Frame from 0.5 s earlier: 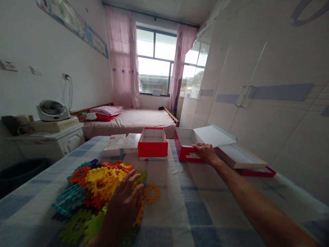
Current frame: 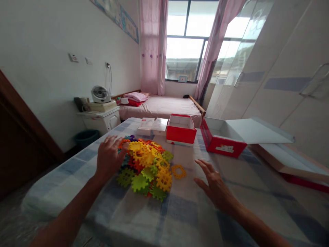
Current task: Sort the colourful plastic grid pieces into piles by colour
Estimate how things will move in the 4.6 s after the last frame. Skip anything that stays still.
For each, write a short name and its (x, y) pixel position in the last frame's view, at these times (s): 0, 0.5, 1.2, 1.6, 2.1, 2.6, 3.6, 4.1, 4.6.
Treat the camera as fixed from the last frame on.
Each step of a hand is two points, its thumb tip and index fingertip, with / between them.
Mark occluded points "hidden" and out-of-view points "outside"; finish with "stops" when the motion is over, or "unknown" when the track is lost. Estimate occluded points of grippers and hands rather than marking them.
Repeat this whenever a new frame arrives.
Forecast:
heap of colourful plastic grid pieces: (144, 165) (146, 167) (152, 167) (151, 167) (153, 169) (154, 171) (156, 176) (158, 176) (173, 180)
left hand: (128, 145)/(127, 139) (142, 149)/(140, 143) (180, 165)/(182, 154) (135, 135)/(133, 137) (155, 141)/(155, 136) (163, 134)/(164, 134) (171, 143)/(174, 141) (141, 159)/(139, 148) (175, 160)/(170, 144)
right hand: (197, 176)/(196, 161) (173, 198)/(173, 169) (182, 182)/(185, 163) (181, 180)/(186, 161) (181, 182)/(184, 161) (182, 183)/(185, 162) (193, 176)/(195, 159) (234, 178)/(233, 170) (232, 177)/(231, 170)

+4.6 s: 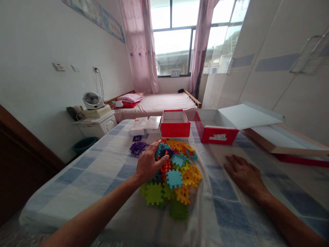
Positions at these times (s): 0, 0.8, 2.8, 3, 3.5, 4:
heap of colourful plastic grid pieces: (171, 175) (176, 175) (179, 172) (184, 173) (180, 172) (191, 171)
left hand: (167, 156)/(162, 140) (119, 157)/(116, 150) (163, 142)/(161, 137) (180, 147)/(181, 142) (150, 179)/(150, 155) (172, 175)/(174, 158)
right hand: (227, 164)/(226, 158) (270, 172)/(270, 163) (273, 174)/(273, 166) stops

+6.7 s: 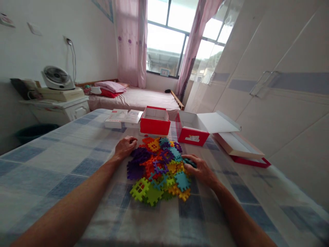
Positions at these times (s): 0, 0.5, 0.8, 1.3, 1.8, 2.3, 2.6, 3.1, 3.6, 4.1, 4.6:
teal plastic grid piece: (189, 162) (194, 163) hidden hidden hidden (207, 164) stops
teal plastic grid piece: (181, 180) (181, 180) (181, 180) (181, 180) (188, 170) (190, 168) (190, 168) (190, 168) (193, 166) (196, 165) (201, 163)
yellow plastic grid piece: hidden hidden (184, 169) (192, 168) (196, 172) (186, 202) (191, 183) (234, 173) stops
yellow plastic window grid piece: (182, 192) (182, 192) (182, 192) (182, 192) (182, 192) (181, 190) (191, 180) (234, 171) stops
yellow plastic grid piece: hidden hidden hidden hidden hidden hidden hidden (183, 171) (183, 171) (186, 165) (174, 166)
right hand: (184, 164)/(180, 158) (190, 166)/(186, 158) (188, 175)/(179, 165) (191, 167)/(190, 170) (195, 171)/(186, 169) (186, 196)/(181, 184) (192, 179)/(193, 175) (233, 165)/(239, 164) (192, 170)/(187, 159) (188, 169)/(187, 171) (174, 167)/(175, 169)

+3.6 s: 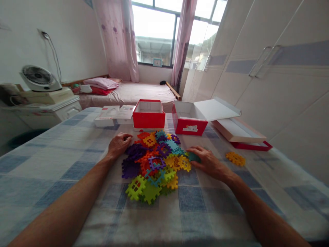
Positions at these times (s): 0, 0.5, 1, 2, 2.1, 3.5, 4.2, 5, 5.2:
teal plastic grid piece: (193, 156) (197, 155) (201, 154) stops
yellow plastic grid piece: (184, 163) (184, 157) (171, 159) (181, 152) (196, 148) (228, 156) stops
right hand: (192, 161)/(186, 150) (187, 160)/(187, 162) (172, 160)/(174, 162) (182, 158)/(184, 159) (197, 153)/(197, 152) (176, 158)/(169, 150) (174, 157)/(176, 158) (179, 160)/(177, 161) (176, 166)/(173, 164)

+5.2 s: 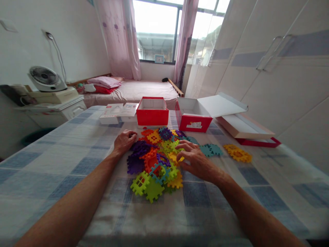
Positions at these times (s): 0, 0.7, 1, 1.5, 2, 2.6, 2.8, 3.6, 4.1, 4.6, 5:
yellow plastic grid piece: (175, 158) (175, 159) (177, 160) (178, 157) (215, 142) (236, 149) (236, 149) hidden hidden hidden hidden
yellow plastic grid piece: (176, 181) (176, 181) (176, 181) (176, 181) (176, 181) (176, 181) (176, 181) (238, 151) (238, 152) (238, 152) hidden
right hand: (180, 162)/(177, 160) (179, 157)/(178, 159) (180, 160)/(178, 158) (179, 163)/(174, 157) (216, 147)/(212, 136) (203, 166)/(198, 156) (177, 195)/(175, 170) (233, 149)/(243, 143) (169, 144)/(169, 132) (173, 139)/(170, 135) (174, 140)/(173, 135)

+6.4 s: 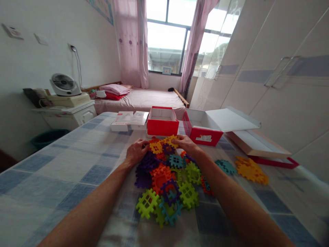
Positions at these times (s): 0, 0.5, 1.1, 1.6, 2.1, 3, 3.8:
yellow plastic grid piece: (171, 141) (191, 143) (237, 151) (231, 157) (231, 157) (231, 157) hidden
yellow plastic window grid piece: (156, 148) (156, 148) (156, 148) (156, 148) (156, 148) (159, 143) (229, 153)
right hand: (171, 140)/(170, 140) (194, 142)/(191, 142) (236, 148)/(236, 143) (202, 147)/(199, 142) unknown

